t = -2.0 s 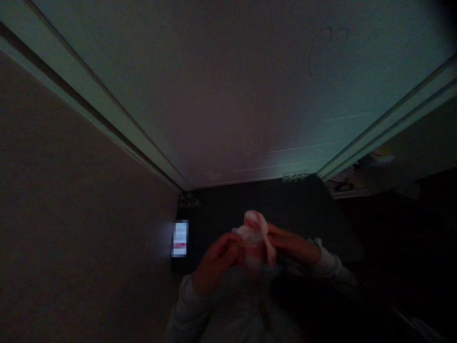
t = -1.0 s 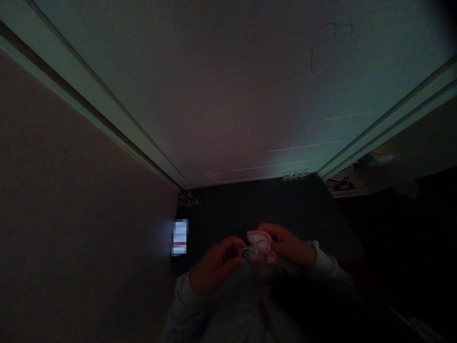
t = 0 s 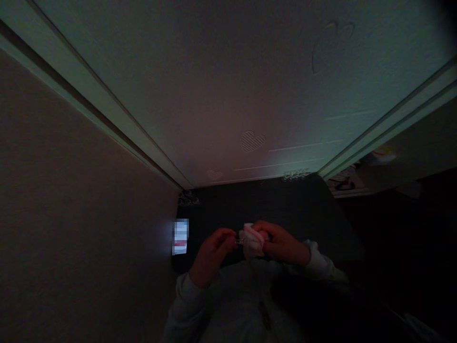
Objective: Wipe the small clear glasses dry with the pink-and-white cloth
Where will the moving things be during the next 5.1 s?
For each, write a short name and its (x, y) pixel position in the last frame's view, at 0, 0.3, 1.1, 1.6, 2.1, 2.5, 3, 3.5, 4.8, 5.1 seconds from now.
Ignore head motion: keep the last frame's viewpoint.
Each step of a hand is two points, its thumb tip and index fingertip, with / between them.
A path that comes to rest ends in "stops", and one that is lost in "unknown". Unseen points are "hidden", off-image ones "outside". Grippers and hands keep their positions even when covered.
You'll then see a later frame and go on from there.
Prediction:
left hand: (236, 237)/(237, 237) (238, 242)/(238, 235) (242, 249)/(244, 240) (245, 251)/(246, 240) (242, 250)/(243, 237) (241, 249)/(241, 240) (235, 234)/(237, 236) (240, 249)/(240, 237) (242, 250)/(239, 237) (238, 236)/(238, 232)
right hand: (258, 247)/(249, 240) (259, 248)/(249, 241) (257, 252)/(253, 242) (261, 251)/(260, 242) (262, 247)/(263, 239) (259, 244)/(255, 239) (259, 245)/(250, 242) (260, 250)/(252, 238) stops

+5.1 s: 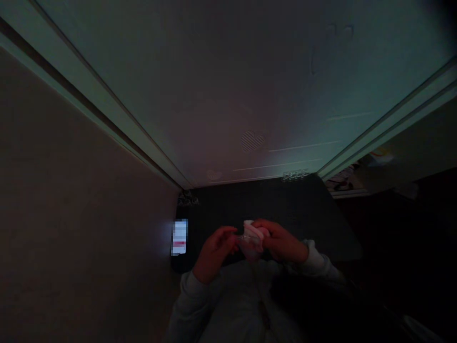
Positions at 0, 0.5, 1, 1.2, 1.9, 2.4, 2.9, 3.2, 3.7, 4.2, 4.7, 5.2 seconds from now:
small clear glass: (241, 238) (243, 239) (242, 239) (241, 237) (244, 240) (241, 240) (241, 235) (238, 228) (242, 230) (243, 236) (241, 240) (243, 245)
pink-and-white cloth: (253, 238) (258, 245) (254, 244) (254, 244) (257, 249) (257, 248) (257, 237) (256, 233) (251, 233) (255, 234) (255, 238) (256, 243)
left hand: (238, 236)/(238, 231) (241, 247)/(240, 236) (241, 245)/(241, 230) (237, 238)/(240, 228) (243, 242)/(246, 232) (241, 243)/(243, 235) (239, 241)/(236, 233) (235, 236)/(231, 231) (240, 247)/(246, 235) (243, 248)/(242, 236) (231, 230)/(240, 249) (230, 235)/(236, 254)
right hand: (257, 243)/(249, 237) (257, 242)/(251, 239) (258, 244)/(244, 235) (257, 243)/(244, 237) (259, 257)/(251, 246) (258, 250)/(245, 240) (254, 227)/(250, 222) (254, 232)/(247, 219) (246, 235)/(239, 219) (252, 235)/(245, 232) (250, 239)/(253, 237) (255, 247)/(244, 241)

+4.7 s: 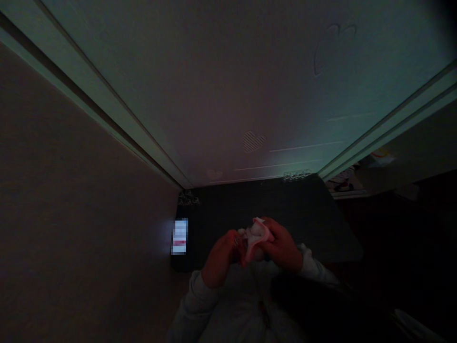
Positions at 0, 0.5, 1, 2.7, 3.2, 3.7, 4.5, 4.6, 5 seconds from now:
left hand: (233, 230)/(242, 249) (232, 236)/(238, 255) (236, 235)/(239, 250) (246, 243)/(243, 232) (253, 245)/(248, 237) (250, 247)/(245, 236) (247, 244)/(243, 233) (246, 244)/(242, 233) (248, 244)/(247, 234)
right hand: (252, 240)/(254, 237) (257, 248)/(246, 242) (258, 248)/(254, 246) (259, 228)/(249, 229) (253, 236)/(245, 221) (256, 231)/(240, 224) (258, 222)/(247, 213) (257, 222)/(245, 215) (248, 233)/(244, 220)

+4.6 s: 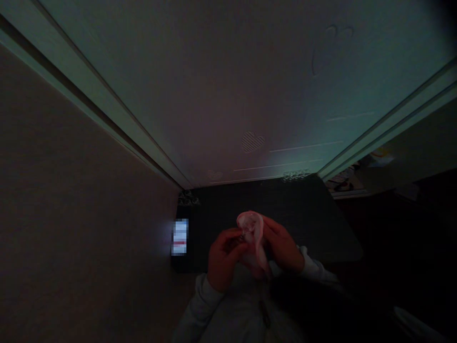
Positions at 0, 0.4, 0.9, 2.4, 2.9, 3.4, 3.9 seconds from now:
small clear glass: (246, 235) (246, 235) (239, 234) (233, 235) (232, 238) (235, 233) (241, 241)
pink-and-white cloth: (254, 238) (252, 235) (255, 245) (248, 252) (250, 256) (255, 246) (253, 244)
left hand: (246, 244)/(242, 234) (248, 245)/(247, 234) (235, 237)/(238, 229) (230, 233)/(226, 222) (225, 224)/(230, 228) (237, 238)/(228, 228) (244, 244)/(240, 242)
right hand: (258, 223)/(245, 216) (249, 234)/(244, 221) (253, 230)/(245, 228) (243, 249)/(241, 248) (240, 251)/(242, 255) (252, 230)/(243, 234) (248, 225)/(242, 237)

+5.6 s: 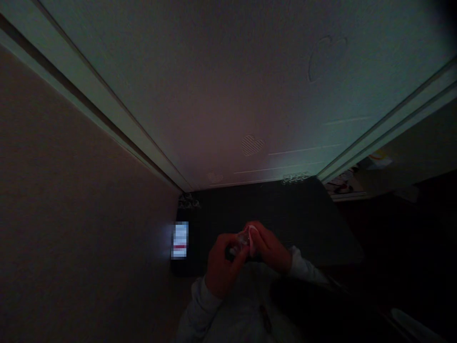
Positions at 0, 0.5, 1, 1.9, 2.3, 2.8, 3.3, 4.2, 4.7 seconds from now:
small clear glass: (241, 242) (242, 245) (242, 238) (243, 237) (238, 237) (234, 238) (235, 239) (234, 240) (234, 236)
pink-and-white cloth: (249, 239) (250, 241) (249, 235) (243, 227) (242, 228) (253, 252) (253, 254) (249, 254) (250, 247)
left hand: (242, 247)/(239, 241) (246, 247)/(243, 243) (243, 246)/(247, 239) (246, 246)/(252, 245) (241, 244)/(237, 238) (233, 235)/(230, 231) (239, 242)/(231, 232) (242, 242)/(234, 236) (238, 238)/(229, 235)
right hand: (249, 228)/(243, 234) (247, 226)/(247, 238) (249, 228)/(241, 227) (252, 231)/(248, 222) (250, 229)/(239, 217) (250, 241)/(246, 239) (253, 235)/(248, 248) (241, 246)/(246, 256) (247, 233)/(245, 237)

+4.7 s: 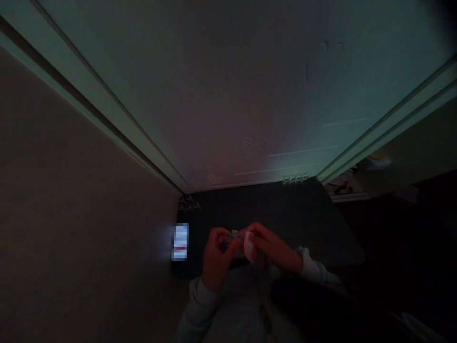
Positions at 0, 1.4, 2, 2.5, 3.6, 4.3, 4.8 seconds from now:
small clear glass: (234, 236) (239, 236) (242, 232) (237, 237) (239, 242) (242, 244) (234, 237)
pink-and-white cloth: (251, 248) (248, 243) (247, 249) (248, 249) (251, 249) (250, 246) (246, 236)
left hand: (238, 239)/(229, 236) (246, 252)/(235, 228) (237, 244)/(238, 243) (240, 242)/(238, 237) (240, 246)/(243, 234) (244, 250)/(245, 239) (238, 239)/(233, 230)
right hand: (247, 234)/(245, 238) (245, 241)/(243, 245) (244, 241)/(241, 245) (241, 248)/(243, 248) (245, 234)/(238, 229) (242, 233)/(238, 241) (250, 225)/(240, 231)

